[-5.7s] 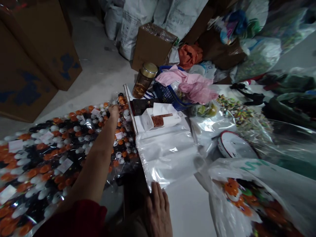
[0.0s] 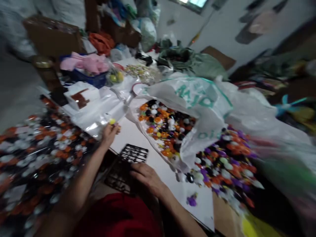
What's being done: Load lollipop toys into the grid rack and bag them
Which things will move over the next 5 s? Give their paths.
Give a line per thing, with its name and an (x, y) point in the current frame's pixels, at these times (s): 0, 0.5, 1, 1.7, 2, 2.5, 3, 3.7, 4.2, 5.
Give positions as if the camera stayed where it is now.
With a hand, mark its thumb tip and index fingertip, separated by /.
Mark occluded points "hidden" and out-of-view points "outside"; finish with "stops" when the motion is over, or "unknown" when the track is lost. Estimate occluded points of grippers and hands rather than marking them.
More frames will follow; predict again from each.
black plastic grid rack: hidden (142, 158) (142, 158) (139, 162) (139, 163) (135, 165) (137, 157) (138, 158) stops
white ghost lollipop toy with yellow collar: (112, 120) (143, 137) (146, 127) (141, 134) (140, 135) (139, 139) (147, 132) (149, 130) stops
orange pumpkin lollipop toy: hidden hidden (157, 145) (162, 144) (158, 138) (152, 140) (156, 133) stops
black lollipop toy: hidden hidden hidden hidden hidden hidden hidden (176, 135) (165, 136) (157, 132)
orange pumpkin lollipop toy with green collar: hidden hidden hidden (148, 116) (148, 116) (148, 116) (148, 116) (146, 117) (133, 122) (137, 130)
left hand: (121, 124)/(123, 127) (134, 147)/(131, 148) (142, 138)/(139, 137) (135, 143)/(133, 142) (133, 143)/(130, 144) (131, 146)/(131, 144) (137, 139)/(136, 139) (142, 113)/(140, 110) (131, 133)/(128, 130) (133, 137)/(130, 137)

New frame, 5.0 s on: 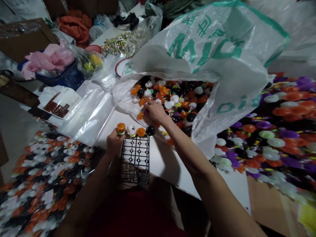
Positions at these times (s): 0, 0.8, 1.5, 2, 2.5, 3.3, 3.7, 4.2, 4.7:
black plastic grid rack: (135, 159) (136, 157) (138, 156) (130, 150) (124, 158) (131, 156) (130, 157) (128, 159) (127, 162)
orange pumpkin lollipop toy with green collar: (121, 128) (120, 132) (114, 127) (114, 127) hidden hidden hidden hidden hidden
orange pumpkin lollipop toy: (141, 115) (125, 148) (118, 139) (110, 135) (110, 135) hidden hidden hidden hidden
orange pumpkin lollipop toy: hidden hidden hidden hidden hidden hidden (159, 133) (142, 142) (124, 137)
left hand: (125, 134)/(122, 135) (126, 135)/(123, 134) (122, 136)/(119, 135) (108, 128)/(108, 121) (116, 133)/(118, 122) (119, 136)/(121, 133) (119, 136)/(120, 134) (117, 137)/(119, 136) (123, 141)/(120, 135)
right hand: (148, 108)/(146, 109) (125, 146)/(124, 145) (123, 143)/(122, 142) (154, 105)/(150, 106) (125, 141)/(123, 140) (152, 138)/(148, 136) (155, 145)/(158, 135) (126, 144)/(127, 144) (122, 145)/(121, 142)

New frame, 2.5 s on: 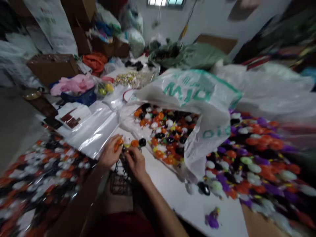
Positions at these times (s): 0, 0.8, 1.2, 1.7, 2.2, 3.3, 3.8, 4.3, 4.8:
black plastic grid rack: (122, 174) (128, 173) (127, 175) (125, 176) (125, 179) (126, 185) (130, 178) (129, 167) (124, 172)
orange pumpkin lollipop toy: hidden hidden (156, 153) (140, 159) (124, 154) (124, 158) hidden hidden hidden
orange pumpkin lollipop toy: hidden hidden hidden hidden hidden (153, 140) (151, 138) (139, 154) (128, 158)
left hand: (119, 148)/(122, 138) (121, 151)/(123, 149) (121, 151)/(122, 149) (119, 152)/(121, 150) (124, 156)/(122, 150) (132, 160)/(130, 148) (129, 150)/(131, 143) (127, 144)/(131, 137) (128, 144)/(131, 138)
right hand: (126, 156)/(124, 155) (149, 157)/(145, 155) (151, 165)/(154, 155) (125, 160)/(126, 160) (121, 162)/(121, 159) (127, 162)/(125, 158) (152, 135)/(149, 134) (138, 153)/(139, 152) (130, 159)/(128, 155)

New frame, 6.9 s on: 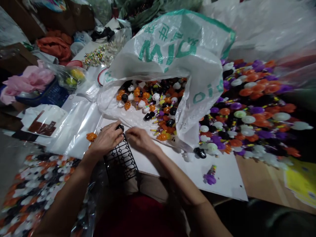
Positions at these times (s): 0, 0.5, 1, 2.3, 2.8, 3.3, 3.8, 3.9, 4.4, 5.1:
black plastic grid rack: (119, 160) (120, 158) (119, 160) (121, 150) (118, 150) (118, 150) (118, 150) (118, 150) (118, 150) (121, 147)
white lollipop toy: hidden (138, 107) (132, 123) (124, 125) stops
black lollipop toy: hidden hidden hidden (148, 123) (103, 163) (95, 154) (108, 149) (109, 145) (100, 144) hidden
white lollipop toy: hidden hidden hidden hidden hidden hidden (134, 133) (120, 139) (116, 141) hidden
left hand: (122, 135)/(121, 135) (120, 135)/(122, 136) (119, 134)/(126, 128) (145, 141)/(146, 133) (114, 157)/(114, 154) (103, 150)/(103, 148) (107, 151)/(108, 148) (107, 149)/(107, 148) (103, 148)/(88, 134) (106, 139)/(108, 137)
right hand: (130, 132)/(125, 130) (139, 116)/(137, 114) (136, 122)/(135, 120) (151, 124)/(146, 121) (139, 114)/(136, 113) (141, 126)/(139, 123) (129, 137)/(131, 136) (123, 144)/(127, 145) (120, 143)/(121, 142) (129, 110)/(131, 108)

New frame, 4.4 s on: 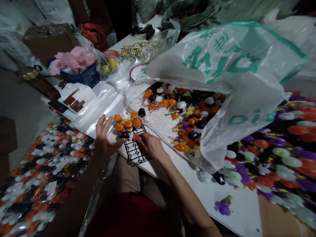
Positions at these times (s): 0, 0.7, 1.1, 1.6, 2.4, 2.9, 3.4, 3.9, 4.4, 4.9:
black plastic grid rack: (137, 145) (139, 145) (138, 146) (135, 147) (135, 148) (136, 153) (143, 153) (140, 150) (139, 151) (142, 148)
orange pumpkin lollipop toy: (152, 106) (153, 105) (168, 121) (133, 136) (136, 142) (131, 138) (133, 136) hidden hidden hidden
left hand: (126, 140)/(116, 123) (129, 132)/(130, 131) (128, 131)/(128, 130) (127, 131)/(128, 130) (127, 133)/(130, 132) (134, 138)/(133, 132) (136, 136)/(135, 127) (138, 133)/(141, 124) (141, 135)/(141, 133) (139, 133)/(141, 130)
right hand: (139, 140)/(139, 139) (154, 111)/(155, 110) (148, 131)/(150, 129) (133, 139)/(131, 138) (135, 142)/(131, 141) (136, 143)/(132, 141) (175, 109)/(172, 111) (154, 140)/(154, 138) (147, 137)/(143, 134) (174, 111)/(172, 111)

